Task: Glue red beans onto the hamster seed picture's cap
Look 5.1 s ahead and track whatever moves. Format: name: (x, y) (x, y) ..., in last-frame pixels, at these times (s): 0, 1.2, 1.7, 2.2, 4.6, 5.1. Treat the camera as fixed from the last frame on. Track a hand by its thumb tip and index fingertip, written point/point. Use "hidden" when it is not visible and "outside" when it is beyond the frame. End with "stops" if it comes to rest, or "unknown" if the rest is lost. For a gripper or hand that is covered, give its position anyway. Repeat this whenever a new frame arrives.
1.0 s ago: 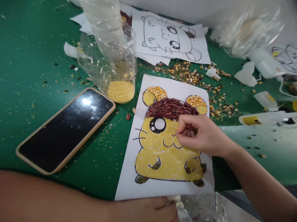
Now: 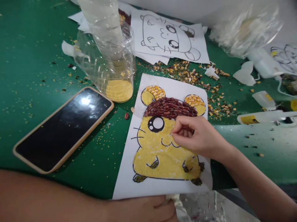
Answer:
hamster seed picture on white paper: (167, 134) (167, 134) (168, 134) hidden (173, 125) (174, 122)
left hand: (162, 221)/outside (164, 221)/(172, 215) (162, 221)/(172, 215) unknown
right hand: (176, 137)/(178, 138) (177, 136)/(178, 138) (176, 136)/(178, 137) (177, 136)/(179, 139) (186, 109)/(176, 102) (180, 115)/(172, 109)

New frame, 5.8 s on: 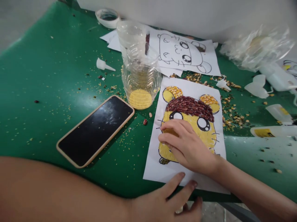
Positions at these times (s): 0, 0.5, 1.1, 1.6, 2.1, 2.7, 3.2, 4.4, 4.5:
right hand: (171, 140)/(161, 142) (168, 142)/(160, 146) (169, 140)/(160, 144) (169, 140)/(161, 145) (167, 146)/(159, 151) (165, 147)/(159, 152) (166, 143)/(160, 148) (163, 152)/(160, 158) (164, 150)/(159, 154)

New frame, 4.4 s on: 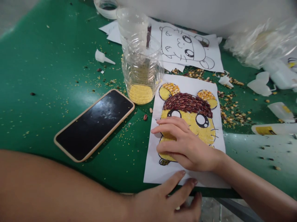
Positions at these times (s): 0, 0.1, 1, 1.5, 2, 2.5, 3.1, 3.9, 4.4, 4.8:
left hand: (186, 210)/(199, 204) (186, 210)/(199, 204) (183, 205)/(198, 202) (182, 204)/(197, 201) (181, 204)/(198, 201) (182, 203)/(198, 202) (182, 204)/(197, 201) (185, 207)/(198, 202) (186, 215)/(195, 201) (185, 214)/(194, 200)
right hand: (164, 147)/(161, 153) (165, 145)/(160, 149) (160, 149)/(155, 147) (173, 135)/(165, 141) (224, 91)/(224, 90) (176, 131)/(171, 133) (172, 141)/(161, 144) (171, 141)/(161, 143) (168, 142)/(158, 146) (172, 141)/(158, 144)

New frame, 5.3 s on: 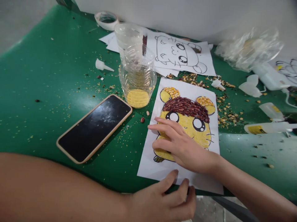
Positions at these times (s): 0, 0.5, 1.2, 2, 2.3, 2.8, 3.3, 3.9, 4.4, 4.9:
left hand: (182, 211)/(192, 199) (181, 212)/(191, 199) (182, 211)/(192, 199) (183, 211)/(191, 199) (182, 209)/(192, 198) (182, 211)/(191, 198) (180, 207)/(192, 197) (181, 205)/(188, 194) (180, 203)/(184, 190) (180, 203)/(184, 190)
right hand: (168, 143)/(155, 149) (169, 143)/(155, 147) (169, 142)/(154, 146) (160, 146)/(156, 145) (157, 146)/(155, 149) (167, 135)/(162, 140) (224, 94)/(220, 104) (226, 111)/(222, 110) (215, 152)/(220, 154) (211, 154)/(216, 158)

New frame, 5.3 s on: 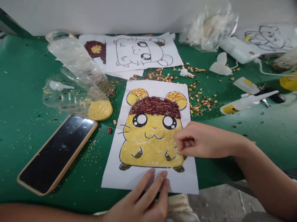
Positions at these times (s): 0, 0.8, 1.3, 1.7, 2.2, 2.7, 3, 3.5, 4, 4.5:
right hand: (184, 151)/(188, 155) (185, 121)/(190, 122) (186, 129)/(191, 130) (186, 128)/(190, 129) (184, 120)/(186, 121) (186, 133)/(190, 134) (186, 129)/(189, 131) (185, 132)/(188, 133) (185, 130)/(187, 131) (186, 134)/(187, 134)

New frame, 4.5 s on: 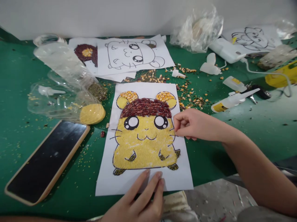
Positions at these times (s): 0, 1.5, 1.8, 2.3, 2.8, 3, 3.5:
right hand: (179, 134)/(180, 133) (180, 136)/(181, 137) (180, 138)/(181, 139) (179, 141)/(180, 142) (177, 142)/(180, 143) (178, 142)/(181, 143) (179, 138)/(181, 143)

